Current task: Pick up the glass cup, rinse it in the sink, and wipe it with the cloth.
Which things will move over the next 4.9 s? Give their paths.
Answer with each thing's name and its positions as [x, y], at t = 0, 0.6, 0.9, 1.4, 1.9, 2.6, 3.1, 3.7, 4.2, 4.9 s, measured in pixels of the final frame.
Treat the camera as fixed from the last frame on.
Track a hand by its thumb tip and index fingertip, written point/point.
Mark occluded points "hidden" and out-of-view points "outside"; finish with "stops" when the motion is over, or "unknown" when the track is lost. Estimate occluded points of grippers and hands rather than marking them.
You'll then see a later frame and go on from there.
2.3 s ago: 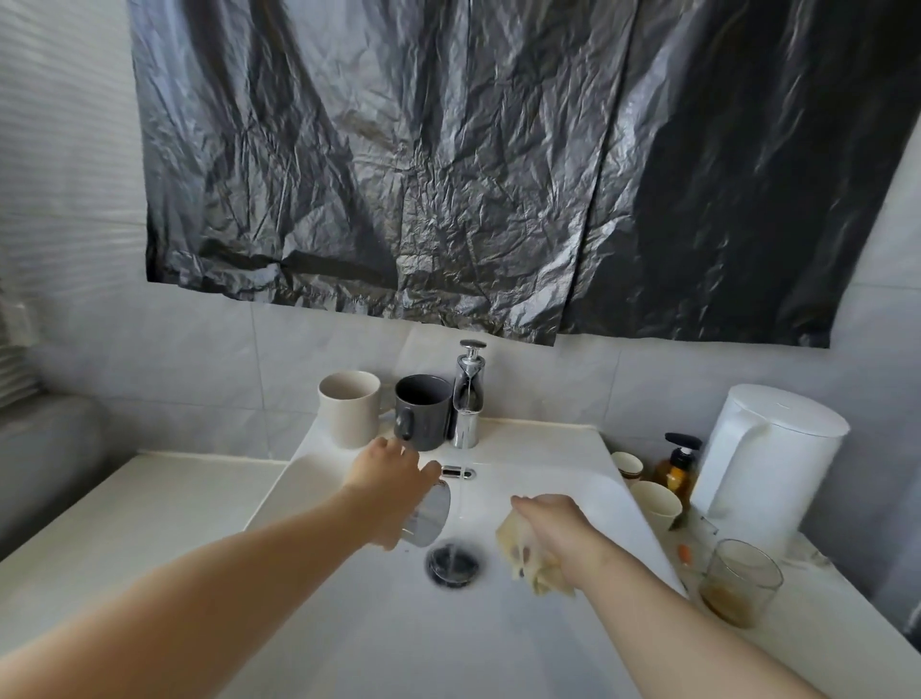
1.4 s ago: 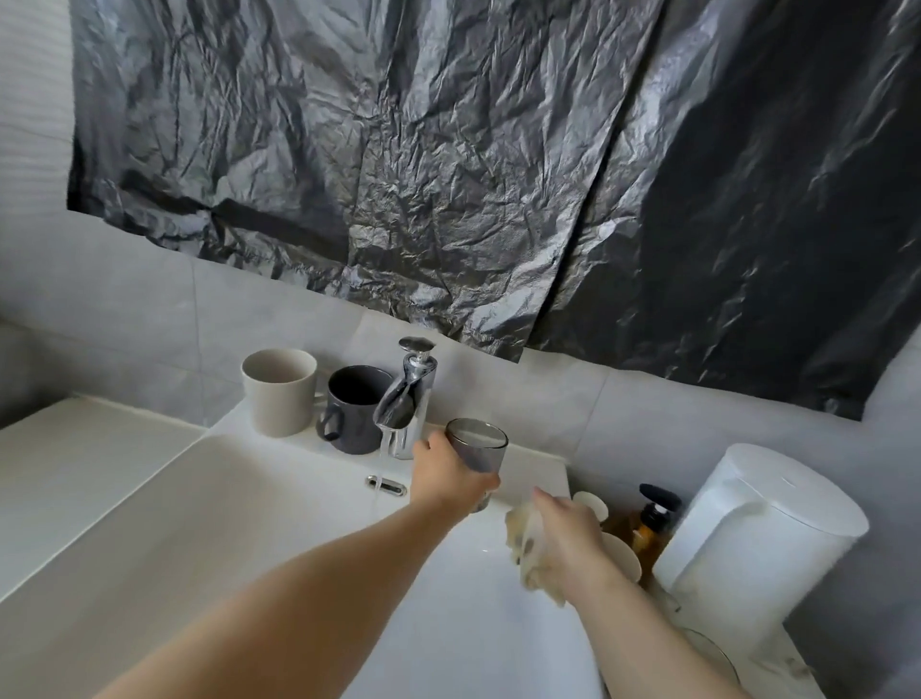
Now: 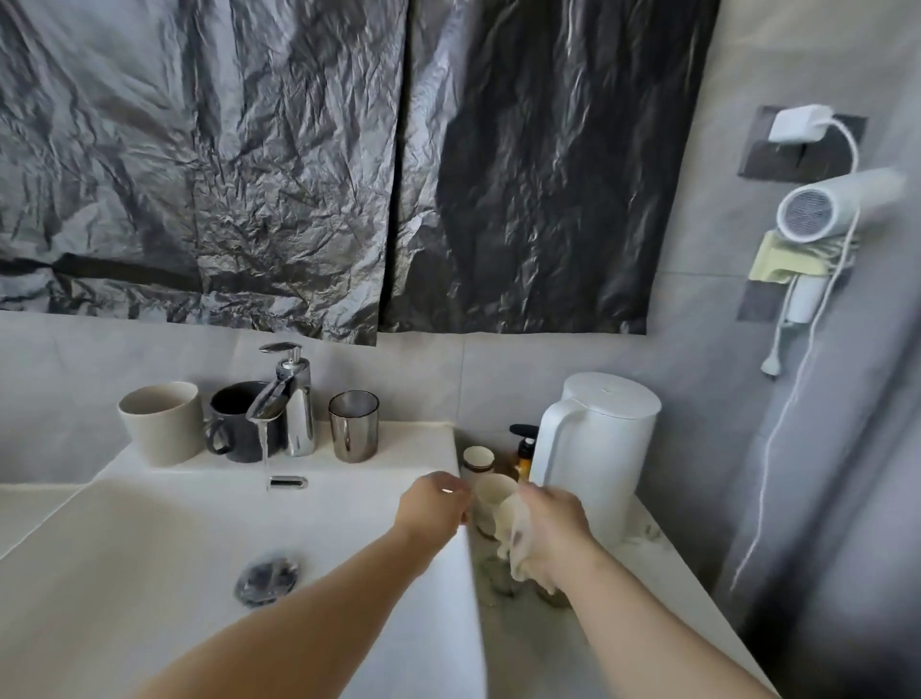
clear glass cup: hidden [554, 569] [555, 572] [533, 518] [374, 500] [298, 529] [306, 531] [298, 534] [301, 543] [305, 537]
cream spotted cloth: [514, 535] [624, 623] [616, 618] [588, 549] [415, 517] [310, 539] [329, 525] [320, 531] [332, 530] [329, 525]
left hand: [461, 494]/[471, 494] [581, 577]/[532, 528] [591, 578]/[546, 522] [574, 506]/[522, 470] [387, 500]/[349, 453] [286, 527]/[261, 480] [271, 501]/[265, 478] [262, 472]/[274, 507] [265, 479]/[291, 511] [285, 483]/[277, 491]
right hand: [517, 479]/[513, 494] [627, 565]/[623, 587] [618, 560]/[614, 582] [591, 494]/[585, 513] [418, 460]/[412, 487] [327, 489]/[314, 510] [347, 479]/[332, 496] [339, 483]/[319, 504] [352, 481]/[337, 501] [352, 480]/[337, 498]

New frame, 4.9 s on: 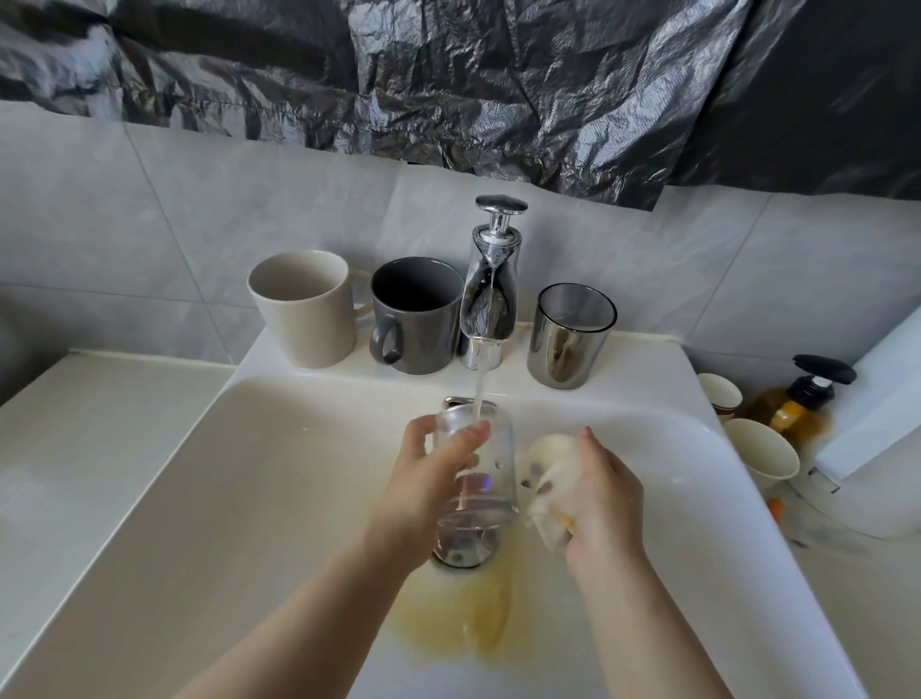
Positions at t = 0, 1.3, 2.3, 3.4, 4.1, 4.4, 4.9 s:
clear glass cup: [476, 464] [464, 452] [455, 446] [437, 443] [439, 449] [444, 452] [453, 449]
cream spotted cloth: [551, 487] [535, 456] [480, 472] [457, 481] [457, 477] [467, 481] [483, 475]
left hand: [490, 423]/[464, 423] [456, 402]/[476, 429] [431, 392]/[444, 393] [451, 389]/[460, 413] [429, 392]/[461, 417] [448, 400]/[460, 421] [435, 397]/[459, 424]
right hand: [577, 424]/[562, 451] [561, 406]/[546, 414] [476, 391]/[469, 365] [454, 424]/[473, 377] [448, 422]/[474, 369] [459, 425]/[477, 374] [474, 410]/[504, 362]

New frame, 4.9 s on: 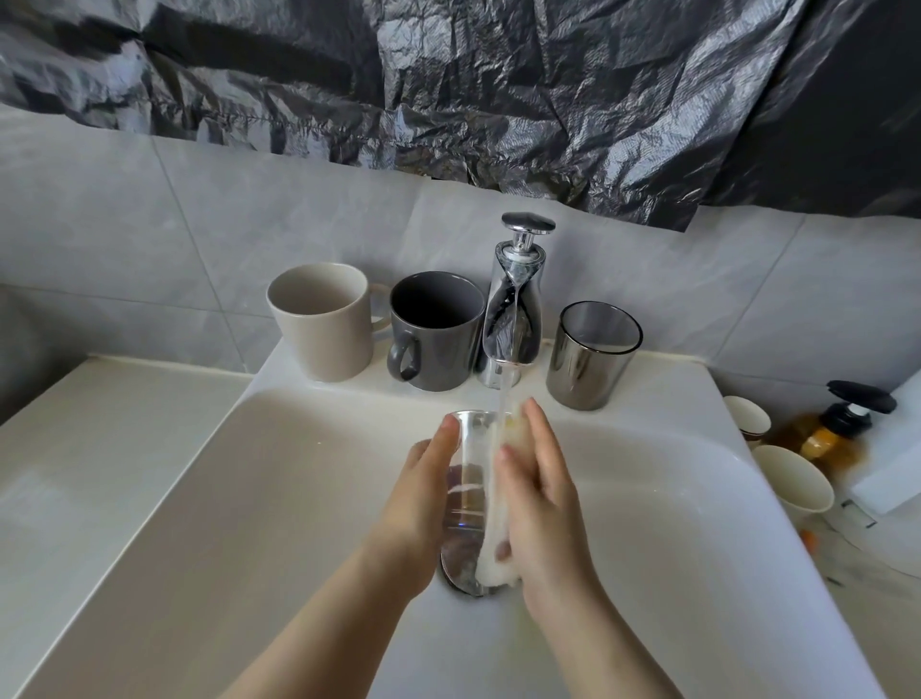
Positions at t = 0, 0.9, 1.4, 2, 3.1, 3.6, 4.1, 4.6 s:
left hand: [452, 416]/[475, 444] [463, 411]/[486, 438] [445, 414]/[493, 439] [475, 409]/[484, 433] [461, 401]/[479, 425] [457, 406]/[492, 437] [460, 397]/[491, 415] [441, 395]/[502, 427]
right hand: [494, 432]/[526, 384] [487, 439]/[507, 386] [498, 432]/[513, 383] [479, 435]/[499, 384] [487, 427]/[520, 369] [492, 437]/[514, 386] [496, 419]/[523, 372] [517, 428]/[530, 386]

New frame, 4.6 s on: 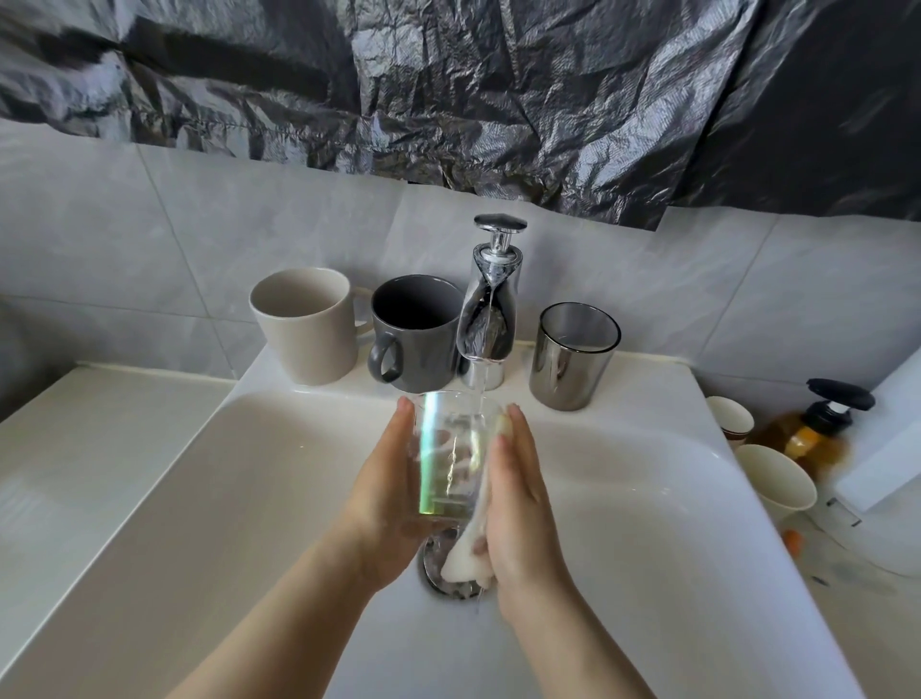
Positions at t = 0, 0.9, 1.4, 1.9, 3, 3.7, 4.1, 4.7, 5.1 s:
clear glass cup: [452, 455] [470, 470] [474, 468] [444, 460] [462, 476] [479, 483] [483, 478] [496, 483] [487, 478]
cream spotted cloth: [478, 512] [509, 505] [512, 506] [512, 502] [467, 499] [480, 498] [486, 485] [503, 486] [493, 489]
left hand: [420, 395]/[482, 427] [451, 419]/[489, 447] [456, 417]/[457, 437] [425, 417]/[434, 460] [441, 413]/[444, 441] [472, 447]/[473, 422] [470, 428]/[474, 412] [490, 431]/[491, 430] [477, 437]/[480, 416]
right hand: [495, 427]/[509, 385] [531, 412]/[528, 455] [537, 411]/[516, 462] [469, 508]/[478, 432] [439, 552]/[425, 469] [463, 503]/[441, 459] [458, 522]/[435, 445] [492, 469]/[459, 438] [469, 477]/[448, 430]

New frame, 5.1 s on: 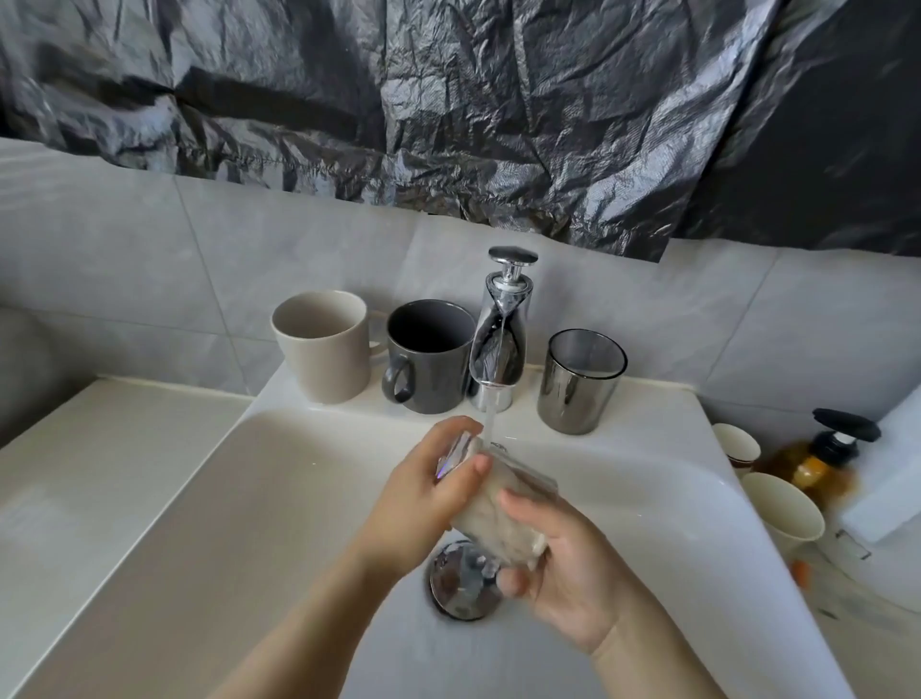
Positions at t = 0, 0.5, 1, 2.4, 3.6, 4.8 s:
clear glass cup: [497, 499] [502, 503] [490, 502] [502, 497] [489, 498] [485, 482]
cream spotted cloth: [502, 509] [508, 508] [491, 515] [499, 512] [499, 507] [553, 471]
left hand: [487, 457]/[490, 437] [496, 462]/[500, 458] [482, 444]/[495, 479] [489, 443]/[494, 457] [489, 455]/[480, 452] [440, 431]/[470, 461]
right hand: [479, 497]/[459, 450] [484, 522]/[468, 473] [465, 518]/[456, 483] [483, 475]/[479, 475] [513, 450]/[491, 476] [530, 444]/[497, 444]

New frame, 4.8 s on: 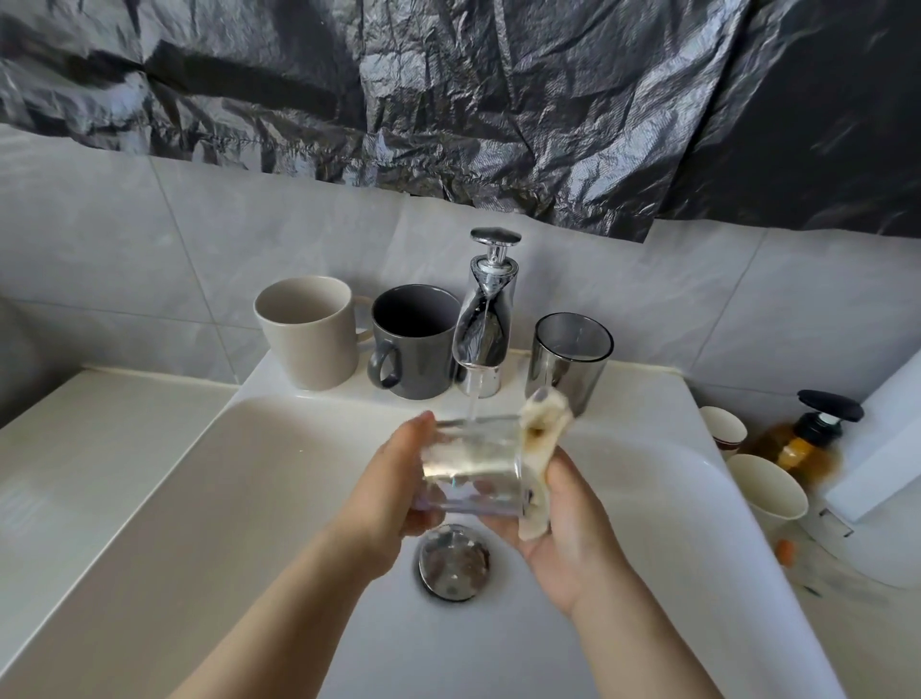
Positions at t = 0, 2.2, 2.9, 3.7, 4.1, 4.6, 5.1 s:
clear glass cup: [472, 466] [471, 494] [453, 508] [482, 493] [475, 492] [451, 489] [427, 545]
cream spotted cloth: [540, 454] [528, 495] [525, 518] [551, 622] [565, 469] [537, 415] [591, 622]
chrome faucet lever: [495, 236] [495, 236] [495, 236] [495, 236] [495, 236] [493, 249] [494, 255]
left hand: [427, 416]/[458, 445] [480, 502]/[477, 440] [469, 484]/[447, 451] [516, 478]/[449, 408] [512, 485]/[461, 390] [486, 474]/[431, 387] [480, 546]/[444, 453]
right hand: [516, 427]/[483, 428] [496, 462]/[497, 455] [509, 489]/[530, 477] [524, 572]/[516, 505] [552, 433]/[533, 348] [515, 335]/[480, 245] [558, 536]/[538, 438]

